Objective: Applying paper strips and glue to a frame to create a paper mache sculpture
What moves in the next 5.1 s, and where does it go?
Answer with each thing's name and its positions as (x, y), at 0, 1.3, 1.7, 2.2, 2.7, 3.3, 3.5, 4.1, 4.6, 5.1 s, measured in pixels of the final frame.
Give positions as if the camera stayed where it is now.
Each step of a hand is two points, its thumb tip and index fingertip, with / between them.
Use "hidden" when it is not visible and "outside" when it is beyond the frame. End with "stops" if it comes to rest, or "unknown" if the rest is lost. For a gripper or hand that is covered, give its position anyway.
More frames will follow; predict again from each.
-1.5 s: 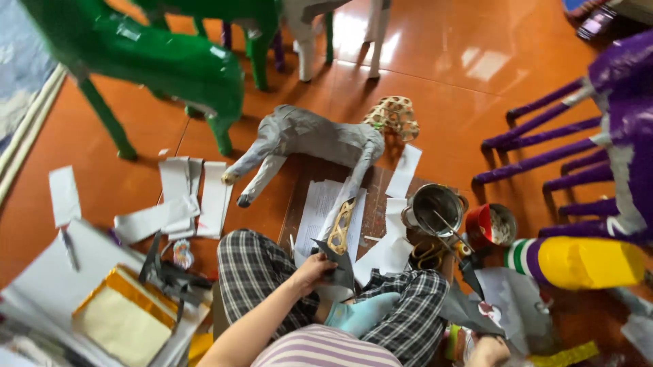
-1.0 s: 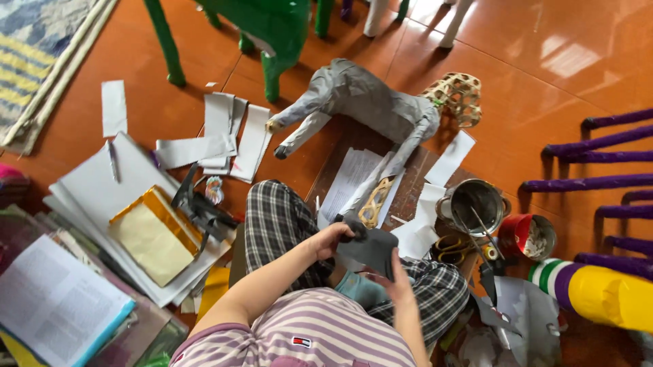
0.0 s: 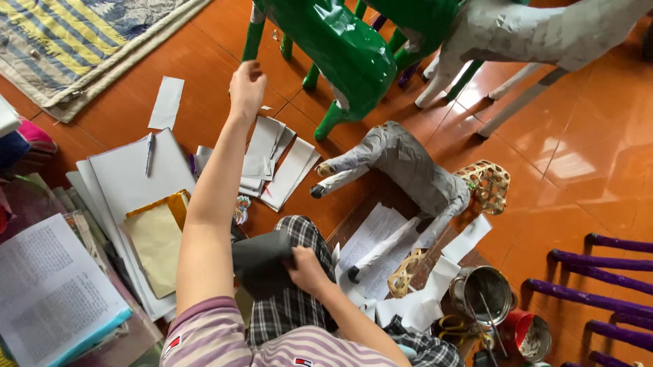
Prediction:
green paper mache horse: (332, 46) (272, 21) (151, 3) (182, 14) (225, 100) stops
dark grey paper square: (263, 263) (271, 241) (268, 241) (264, 236) (262, 234) (307, 228) (331, 274) (374, 289) (374, 289) (380, 284)
left hand: (262, 76)/(259, 62) (206, 34)/(196, 23) (172, 10)/outside (202, 33)/(180, 13) (227, 118)/(214, 109) (259, 220)/(262, 223) (308, 245)/(308, 258) (359, 266)/(352, 266) (362, 272)/(360, 270) (375, 267)/(377, 275)
right hand: (285, 263)/(284, 261) (293, 250)/(285, 237) (291, 252)/(282, 238) (287, 248)/(282, 240) (285, 248)/(281, 239) (318, 246)/(315, 239) (345, 284)/(349, 284) (385, 298)/(388, 300) (395, 298)/(401, 288) (387, 328)/(407, 301)

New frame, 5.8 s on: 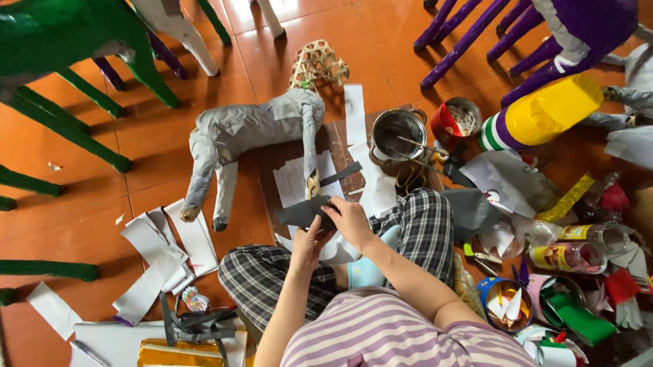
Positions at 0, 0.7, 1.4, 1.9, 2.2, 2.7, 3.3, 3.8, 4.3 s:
grey paper mache horse with woven bamboo head: (260, 124) (258, 125) (259, 124) (254, 135) (252, 133) (256, 132) (258, 130) (257, 132) (248, 142)
dark grey paper square: (308, 212) (319, 214) (326, 216) (322, 226) (320, 225) (315, 226) (315, 229) (317, 225) (317, 222)
narrow dark grey paper strip: (342, 173) (342, 173) (342, 173) (342, 173) (342, 173) (342, 173) (336, 172) (476, 171) hidden
left hand: (320, 213)/(317, 212) (317, 192)/(306, 190) (333, 196)/(315, 189) (328, 203)/(313, 200) (326, 203)/(309, 198) (329, 213)/(309, 200) (327, 216)/(317, 204) (328, 212)/(320, 199) (326, 205)/(318, 204)
right hand: (324, 209)/(327, 208) (316, 205)/(319, 202) (347, 235)/(344, 232) (322, 221)/(330, 219) (324, 229)/(324, 209) (337, 203)/(330, 195) (341, 177)/(344, 173) (476, 177)/(500, 160) (337, 250)/(339, 231)

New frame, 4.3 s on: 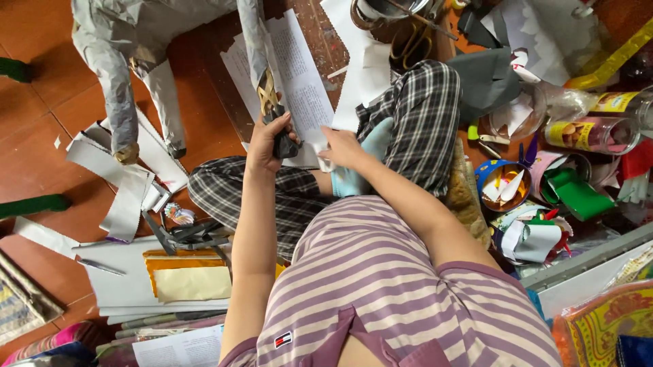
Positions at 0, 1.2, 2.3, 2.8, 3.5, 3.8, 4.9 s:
grey paper mache horse with woven bamboo head: (163, 15) (84, 2) outside outside (58, 1) (67, 18) (72, 58)
dark grey paper square: (282, 135) (266, 144) (263, 151) (268, 151) (270, 158) (269, 156) (266, 170)
long white paper strip: (318, 158) (393, 173) (402, 45) (382, 73) (366, 55) (359, 73) (311, 124)
left hand: (290, 111)/(280, 109) (286, 119)/(271, 112) (282, 124)/(267, 117) (285, 127)/(272, 122) (281, 128)/(273, 112) (271, 118)/(269, 119) (259, 152)/(263, 153)
right hand: (319, 153)/(319, 129) (417, 139)/(413, 130) (409, 29)/(414, 33) (372, 10)/(375, 4) outside (352, 15)/outside (286, 171)/(283, 167)

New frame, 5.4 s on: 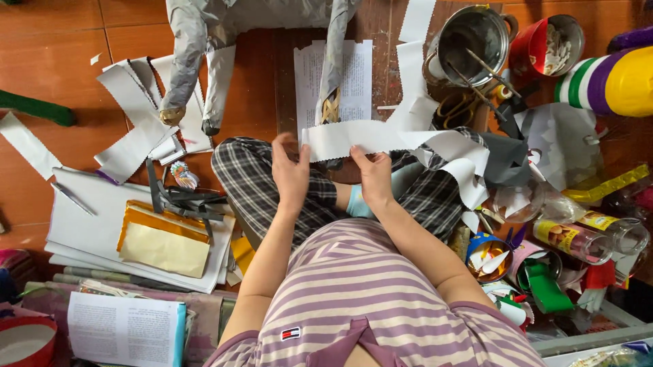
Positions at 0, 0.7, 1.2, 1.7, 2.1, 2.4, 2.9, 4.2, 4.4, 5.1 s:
grey paper mache horse with woven bamboo head: (265, 12) (265, 12) outside outside (267, 6) (263, 7) (259, 7) outside (266, 0) (257, 3)
long white paper strip: (367, 136) (376, 140) (391, 137) (407, 157) (441, 150) (297, 138) (313, 57) (351, 118) (325, 131) (344, 46)
left hand: (303, 147)/(293, 137) (335, 146)/(317, 130) (352, 138)/(332, 125) (319, 131)/(326, 127) (338, 155)/(312, 128) (308, 145)/(271, 118) (374, 101)/(378, 58) (352, 146)/(333, 134) (359, 138)/(321, 112) (384, 81)/(391, 37)
right hand: (346, 141)/(351, 154) (346, 144)/(347, 162) (355, 150)/(351, 156) (315, 133)/(338, 114) (319, 140)/(320, 132) (318, 138)/(324, 125) (325, 140)/(332, 116) (321, 121)/(324, 138) (320, 116)/(317, 123) (330, 133)/(334, 124)

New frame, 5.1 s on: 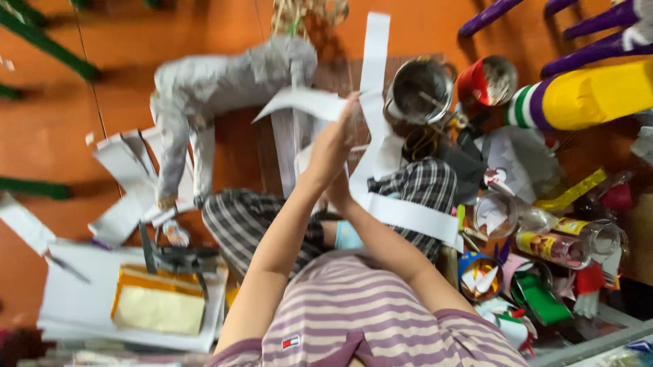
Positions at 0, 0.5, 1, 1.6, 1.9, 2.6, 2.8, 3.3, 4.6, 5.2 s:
long white paper strip: (311, 104) (328, 150) (346, 144) (253, 122) (302, 109) (331, 140) (282, 150) (282, 78) (290, 116) (301, 105)
left hand: (350, 127)/(348, 93) (325, 162)/(298, 148) (320, 158)/(299, 153) (278, 120)/(245, 96) (330, 131)/(315, 96) (319, 155)/(294, 131) (328, 166)/(294, 127) (298, 98)/(282, 62) (310, 129)/(276, 99) (305, 116)/(288, 89)
right hand: (313, 175)/(315, 167) (352, 143)/(355, 147) (295, 154)/(307, 146) (294, 145)/(301, 133) (318, 142)/(312, 139) (301, 139)/(303, 141) (291, 133)/(289, 133) (286, 145)/(302, 115) (295, 104)/(291, 110) (430, 126)/(435, 117)

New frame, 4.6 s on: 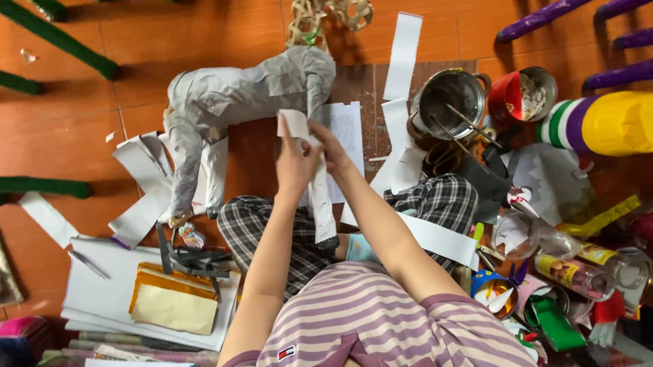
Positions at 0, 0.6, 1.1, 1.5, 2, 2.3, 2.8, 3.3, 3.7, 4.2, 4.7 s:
grey paper mache horse with woven bamboo head: (250, 90) (246, 97) (243, 94) (242, 91) (246, 89) (245, 92) (235, 91) (239, 94) (236, 89) (235, 88) (239, 93)
long white paper strip: (301, 133) (310, 117) (309, 116) (306, 122) (306, 121) (305, 118) (308, 122) (315, 119) (312, 114) (308, 141) (307, 161)
thin dark glue brush: (456, 141) (451, 135) (409, 149) (336, 140) (318, 140) (383, 133) (451, 138) stops
left hand: (320, 149)/(286, 118) (316, 132)/(299, 103) (312, 119)/(313, 103) (300, 124)/(298, 103) (302, 134)/(295, 103) (302, 135)/(298, 102) (319, 117)/(321, 107) (312, 111)/(318, 106) (313, 123)/(297, 112) (318, 142)/(292, 115) (217, 215)/(224, 205)
right hand: (307, 119)/(302, 124) (449, 143)/(455, 133) (404, 148)/(397, 145) (353, 150)/(349, 144) (347, 155)/(338, 148) (383, 128)/(376, 124) (420, 138)/(402, 131) (315, 124)/(316, 126) (314, 120)/(317, 124) (296, 113)/(308, 119) (311, 118)/(294, 136)

